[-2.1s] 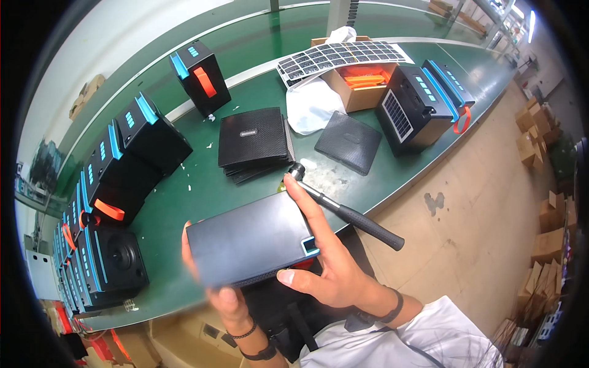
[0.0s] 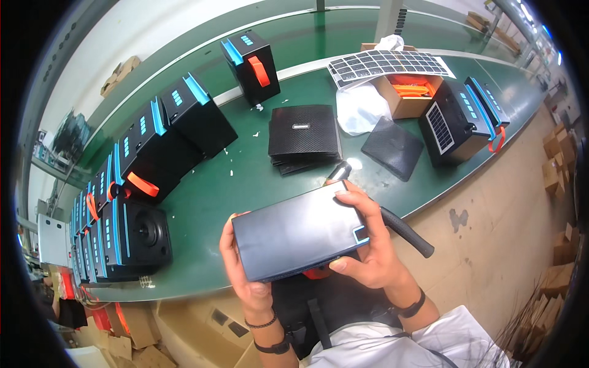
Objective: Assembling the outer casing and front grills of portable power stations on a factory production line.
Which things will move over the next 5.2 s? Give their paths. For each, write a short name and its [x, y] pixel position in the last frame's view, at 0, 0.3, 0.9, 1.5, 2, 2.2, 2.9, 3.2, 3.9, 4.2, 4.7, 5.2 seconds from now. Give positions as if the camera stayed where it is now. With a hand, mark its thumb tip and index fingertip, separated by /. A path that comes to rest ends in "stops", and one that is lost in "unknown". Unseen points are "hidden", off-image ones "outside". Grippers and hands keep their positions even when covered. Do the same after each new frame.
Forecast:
black power station with blue trim and mesh grill: [299, 230] [293, 232] [291, 230] [289, 223] [286, 214] [267, 228] [269, 221] [262, 219] [254, 222] [260, 219] stops
yellow-tipped mallet with black handle: [385, 214] [385, 214] [385, 214] [385, 214] [385, 214] [385, 214] [404, 214] [348, 257] [335, 273] [293, 285] [286, 294] [314, 268]
left hand: [260, 288]/[225, 216] [251, 284]/[223, 218] [224, 277]/[212, 223] [267, 270]/[222, 207] [246, 216]/[224, 179] [226, 193]/[212, 182] [250, 235]/[237, 200] [248, 234]/[234, 199] [231, 259]/[220, 214] [236, 255]/[232, 219] [235, 257]/[228, 219] [241, 260]/[227, 218]
right hand: [327, 268]/[336, 195] [318, 268]/[327, 198] [314, 265]/[323, 204] [311, 250]/[328, 192] [301, 213]/[320, 163] [292, 204]/[302, 179] [413, 238]/[417, 226] [370, 274]/[372, 254] [352, 286]/[338, 262] [328, 293]/[299, 272] [311, 300]/[287, 272] [340, 281]/[312, 256]

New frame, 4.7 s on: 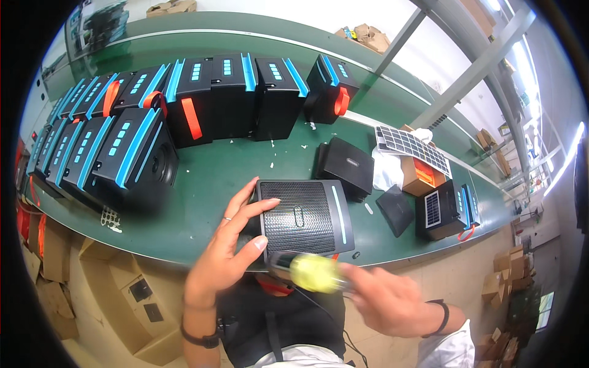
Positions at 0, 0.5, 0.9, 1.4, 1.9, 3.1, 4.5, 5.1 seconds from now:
black power station with blue trim and mesh grill: [302, 218] [305, 218] [302, 220] [306, 220] [308, 220] [303, 215] [404, 260] [340, 294]
yellow-tipped mallet with black handle: [342, 282] [348, 270] [369, 258] [353, 265] [379, 238] [366, 195] [345, 235] [345, 235]
left hand: [263, 241]/[274, 203] [266, 246]/[274, 202] [286, 265]/[267, 191] [283, 265]/[270, 195] [285, 267]/[290, 222] [304, 278]/[317, 240] [357, 298]/[379, 280] [317, 334]/[285, 234]
right hand: [348, 295]/[349, 264] [359, 288]/[355, 260] [375, 275]/[378, 245] [366, 284]/[366, 254] [394, 256]/[398, 233] [387, 212]/[390, 188] [405, 313]/[441, 252] [353, 344]/[376, 268]

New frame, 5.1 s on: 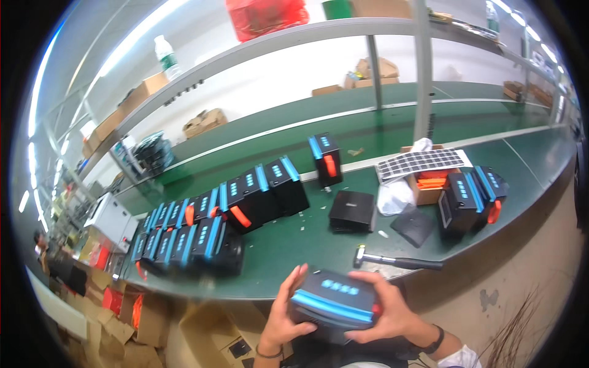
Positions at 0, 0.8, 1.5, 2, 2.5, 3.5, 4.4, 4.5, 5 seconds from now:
black power station with blue trim and mesh grill: [333, 299] [381, 161] [345, 153] stops
black square mesh grill: [352, 207] [352, 207] [352, 207] [343, 207] [343, 202] [347, 203] [284, 246] [275, 249] [277, 244]
black square mesh grill: hidden hidden hidden hidden hidden hidden [284, 260] [310, 225] [310, 225]
left hand: [322, 330]/[296, 268] [289, 259]/[282, 246] [296, 260]/[295, 255] [205, 246]/[181, 236] [224, 246]/[209, 228] [214, 245]/[200, 231] [215, 245]/[201, 231] stops
right hand: [348, 337]/[351, 276] [379, 178]/[411, 140] [337, 159]/[356, 137] [349, 220]/[356, 193] [349, 226]/[343, 179] [351, 223]/[351, 178] [320, 255]/[311, 239] [317, 259]/[309, 244] [289, 260]/[287, 252]

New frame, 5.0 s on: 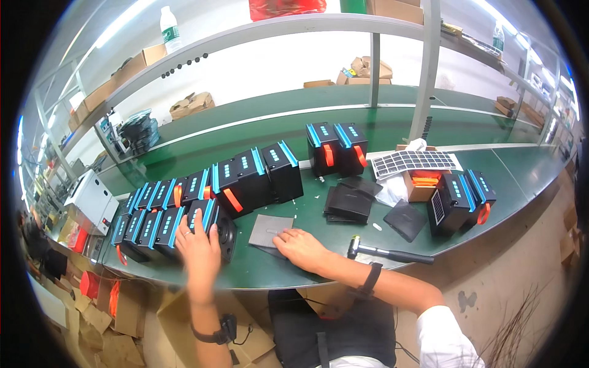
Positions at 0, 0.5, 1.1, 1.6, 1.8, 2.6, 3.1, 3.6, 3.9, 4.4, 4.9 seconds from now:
black power station with exposed speaker cone: [210, 230] [203, 233] [211, 221] [255, 239] [257, 240] [264, 241] [250, 243] [259, 248] [260, 240] stops
black square mesh grill: [271, 231] [263, 259] [309, 219] [318, 232] [321, 232] [324, 243] [309, 241] [318, 245] [333, 245] [329, 233] [328, 234]
left hand: [212, 228]/[196, 212] [213, 231]/[198, 213] [224, 220]/[200, 204] [242, 239]/[216, 223] [246, 244]/[223, 229] [253, 247]/[231, 233] [228, 251]/[220, 242] [243, 252]/[234, 248] [247, 244]/[228, 229] stops
right hand: [282, 248]/[281, 240] [275, 241]/[275, 235] [321, 225]/[325, 218] [323, 243]/[325, 220] [332, 236]/[333, 223] [333, 246]/[341, 234] [333, 239]/[322, 244] [342, 239]/[335, 246] [352, 232]/[347, 224] stops

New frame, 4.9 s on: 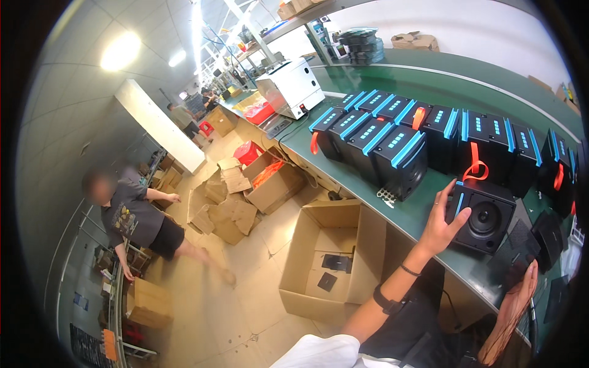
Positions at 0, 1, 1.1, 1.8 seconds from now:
black power station with exposed speaker cone: [480, 216] [461, 217] [464, 218] [472, 216]
black square mesh grill: [515, 255] [501, 254] [505, 254] [509, 264]
left hand: [468, 211]/[453, 179] [448, 208]/[438, 173] [446, 207]/[436, 173] [455, 211]/[450, 178]
right hand: [531, 269]/[531, 256] [520, 268]/[520, 255] [519, 267]/[519, 253] [527, 270]/[526, 259]

